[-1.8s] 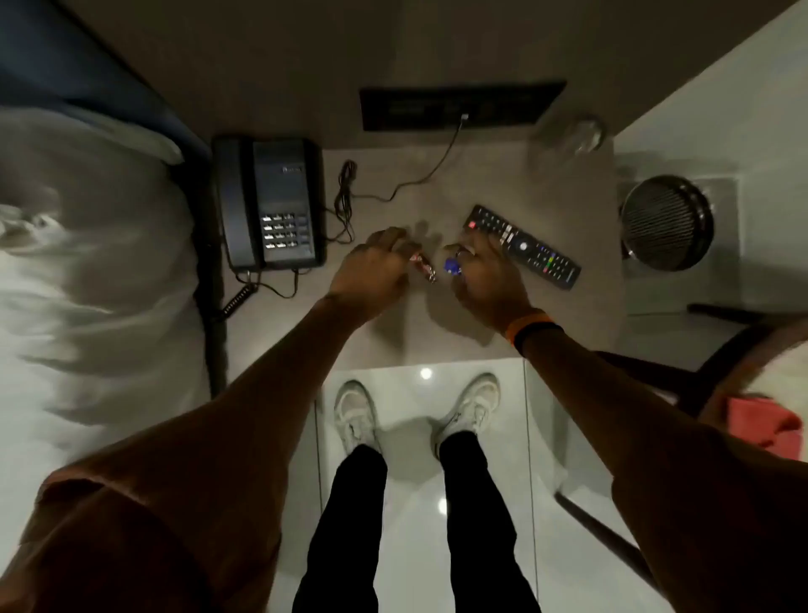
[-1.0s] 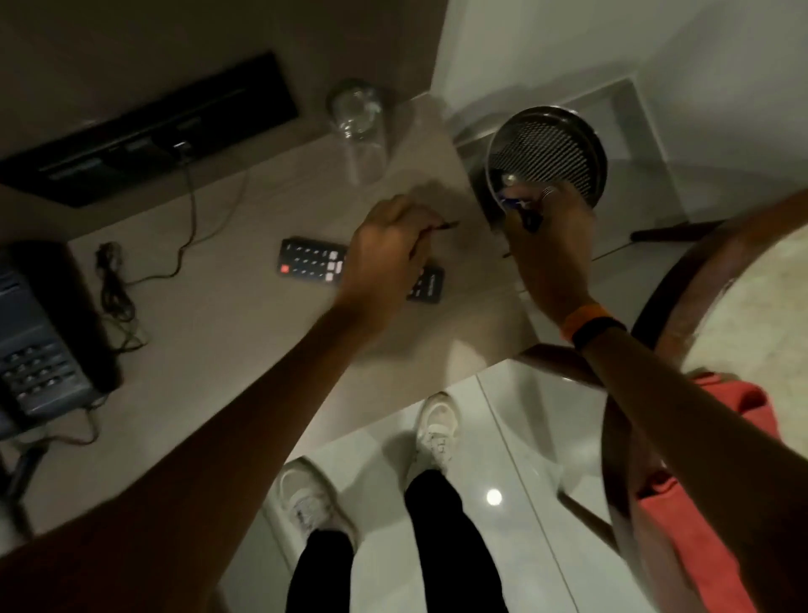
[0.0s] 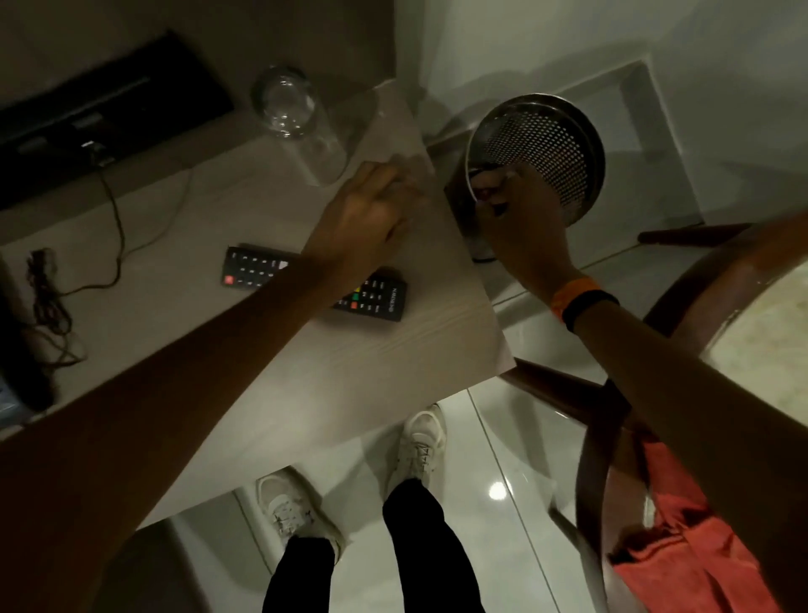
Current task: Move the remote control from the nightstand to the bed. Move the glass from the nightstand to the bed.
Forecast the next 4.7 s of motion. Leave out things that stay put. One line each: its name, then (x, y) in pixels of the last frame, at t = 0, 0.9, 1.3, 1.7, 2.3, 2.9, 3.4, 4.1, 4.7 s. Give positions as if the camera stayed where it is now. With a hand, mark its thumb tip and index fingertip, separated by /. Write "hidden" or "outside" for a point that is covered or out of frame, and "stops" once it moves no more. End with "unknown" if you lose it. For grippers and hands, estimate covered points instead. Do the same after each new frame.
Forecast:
black remote control: (316, 283) (290, 317) (45, 430) outside outside outside stops
clear drinking glass: (299, 124) (299, 124) (299, 124) (299, 124) (299, 124) (299, 124) (299, 124) (307, 130) (37, 349)
left hand: (398, 216)/(408, 198) (257, 340)/(256, 297) (35, 483)/outside outside outside outside (12, 499)/outside (250, 328)/(191, 274) (20, 458)/outside
right hand: (487, 199)/(478, 185) (326, 340)/(308, 294) (88, 429)/(21, 399) outside outside outside (111, 416)/(98, 340) (269, 170)/(328, 111) (16, 401)/(33, 339)

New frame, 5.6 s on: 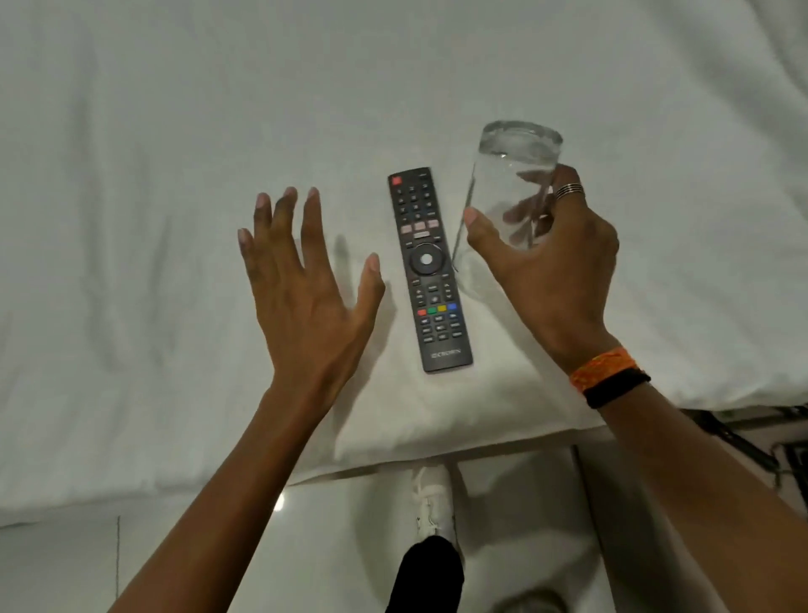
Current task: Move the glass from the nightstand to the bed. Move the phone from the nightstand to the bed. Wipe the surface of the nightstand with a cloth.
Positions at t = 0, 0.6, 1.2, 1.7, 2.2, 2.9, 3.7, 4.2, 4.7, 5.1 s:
clear drinking glass: (508, 202) (497, 212) (521, 221) (521, 221) (521, 221) (521, 221) (521, 221) hidden hidden hidden
black corded telephone: outside outside outside outside outside outside (741, 170) outside hidden hidden
left hand: (365, 250)/(302, 192) (359, 282)/(313, 230) (625, 429)/(624, 358) outside outside outside (778, 204)/(696, 140) outside outside outside
right hand: (468, 202)/(520, 173) (524, 174)/(543, 184) (741, 386)/outside outside outside outside outside/(791, 151) outside outside outside

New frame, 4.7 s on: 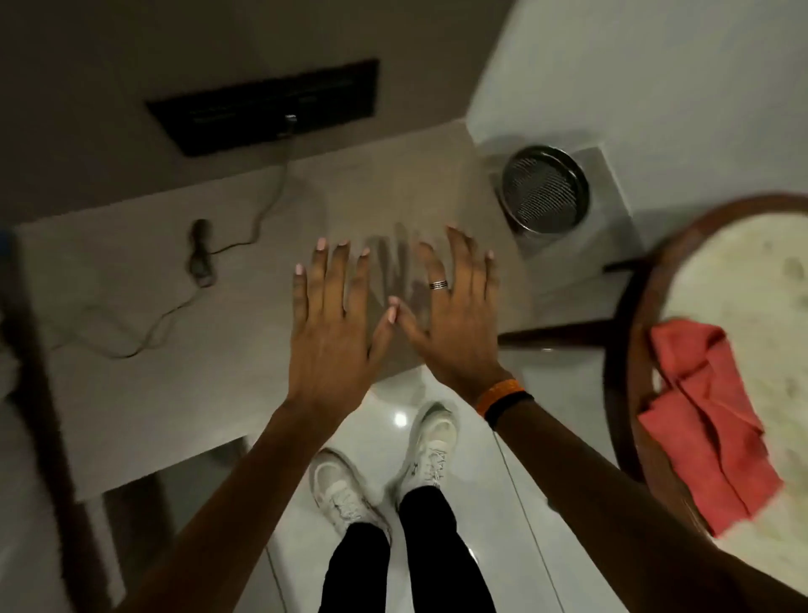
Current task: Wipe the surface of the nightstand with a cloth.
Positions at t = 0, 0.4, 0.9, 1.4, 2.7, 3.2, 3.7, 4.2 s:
red cleaning cloth: (707, 423) (707, 423) (664, 391) (249, 378) hidden hidden (282, 383) (284, 253)
left hand: (401, 306)/(368, 255) (648, 404)/(653, 351) (621, 399)/(628, 369) (208, 423)/(196, 407) unknown
right hand: (406, 298)/(440, 244) (677, 397)/(696, 363) (641, 405)/(658, 371) (252, 403)/(205, 392) unknown

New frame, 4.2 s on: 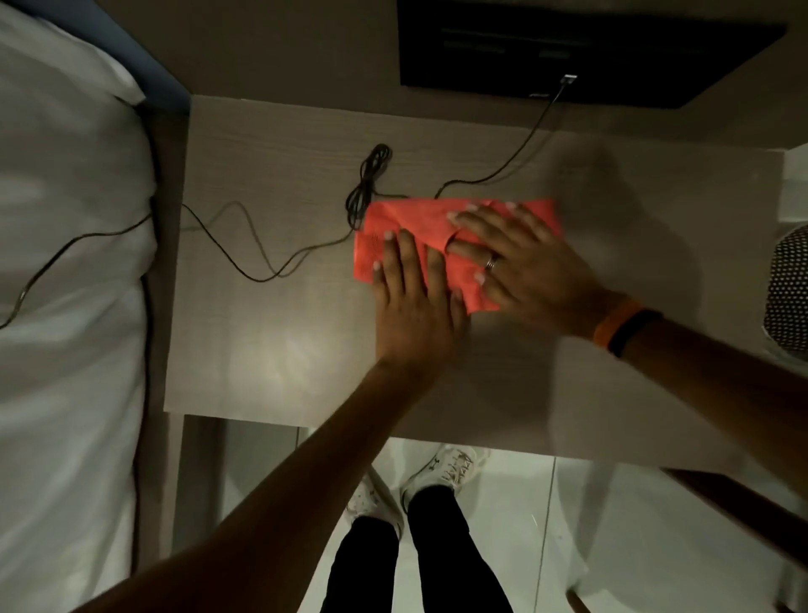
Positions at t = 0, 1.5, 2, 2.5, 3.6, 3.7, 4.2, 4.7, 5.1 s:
red cleaning cloth: (454, 249) (548, 396) (621, 204) (694, 176) (643, 423) (599, 442) (431, 366) (453, 376) (453, 396)
left hand: (455, 288)/(427, 242) (552, 441)/(533, 383) (632, 249)/(609, 188) (734, 229)/(718, 170) (606, 463)/(644, 439) (584, 466)/(609, 446) (375, 350)/(363, 330) (406, 440)/(409, 377) (326, 441)/(296, 367)
right hand: (482, 266)/(455, 229) (581, 426)/(560, 383) (653, 237)/(644, 189) (753, 220)/(753, 166) (655, 482)/(663, 458) (629, 490)/(623, 466) (535, 330)/(517, 336) (430, 437)/(436, 391) (337, 439)/(341, 378)

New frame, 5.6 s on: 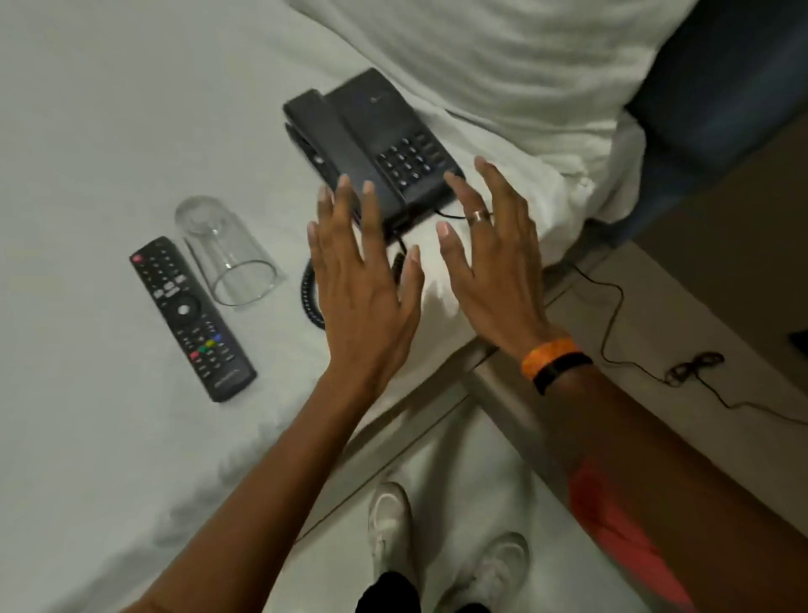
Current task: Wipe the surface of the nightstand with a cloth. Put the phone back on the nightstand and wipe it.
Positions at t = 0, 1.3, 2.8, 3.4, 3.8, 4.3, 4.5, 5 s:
black corded telephone: (372, 152) (664, 361) (657, 319) stops
red cleaning cloth: (619, 531) (619, 531) (657, 540) (693, 281) (684, 291) (633, 343) (675, 346) (715, 295)
left hand: (404, 239)/(354, 187) (661, 346)/(674, 305) (617, 514)/(643, 507) (634, 322)/(650, 255) (603, 342)/(640, 269) (580, 353)/(596, 327) (651, 337)/(668, 304) (610, 350)/(687, 286)
right hand: (442, 216)/(453, 167) (700, 398)/(724, 387) (651, 562)/(653, 513) (633, 312)/(691, 250) (613, 341)/(673, 269) (606, 358)/(614, 332) (670, 327)/(677, 319) (631, 353)/(707, 290)

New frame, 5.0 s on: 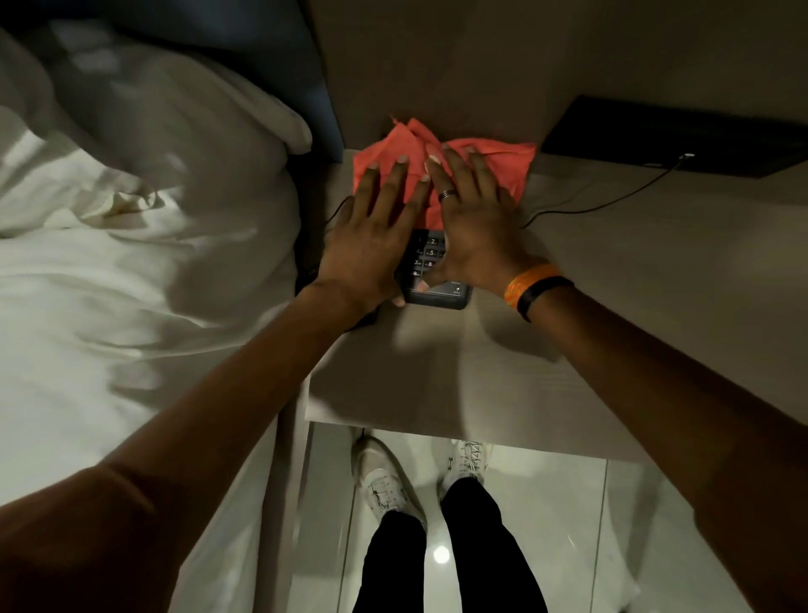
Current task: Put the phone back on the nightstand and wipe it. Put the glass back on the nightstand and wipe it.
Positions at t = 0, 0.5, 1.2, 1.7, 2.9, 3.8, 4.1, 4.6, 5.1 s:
clear drinking glass: hidden hidden hidden hidden hidden outside (205, 477) (497, 420) (531, 379)
red cleaning cloth: (439, 173) (438, 219) (440, 292) (575, 396) outside outside outside (609, 463) (685, 532)
left hand: (401, 298)/(413, 180) (408, 267)/(408, 248) (418, 354)/(418, 331) (559, 461)/(555, 415) outside outside (231, 520)/(164, 453) (507, 437)/(478, 389) (533, 403)/(505, 351)
right hand: (420, 287)/(437, 164) (438, 271)/(437, 227) (470, 336)/(462, 323) (588, 441)/(593, 430) outside outside (252, 487)/(245, 418) (540, 413)/(596, 398) (634, 420)/(613, 400)

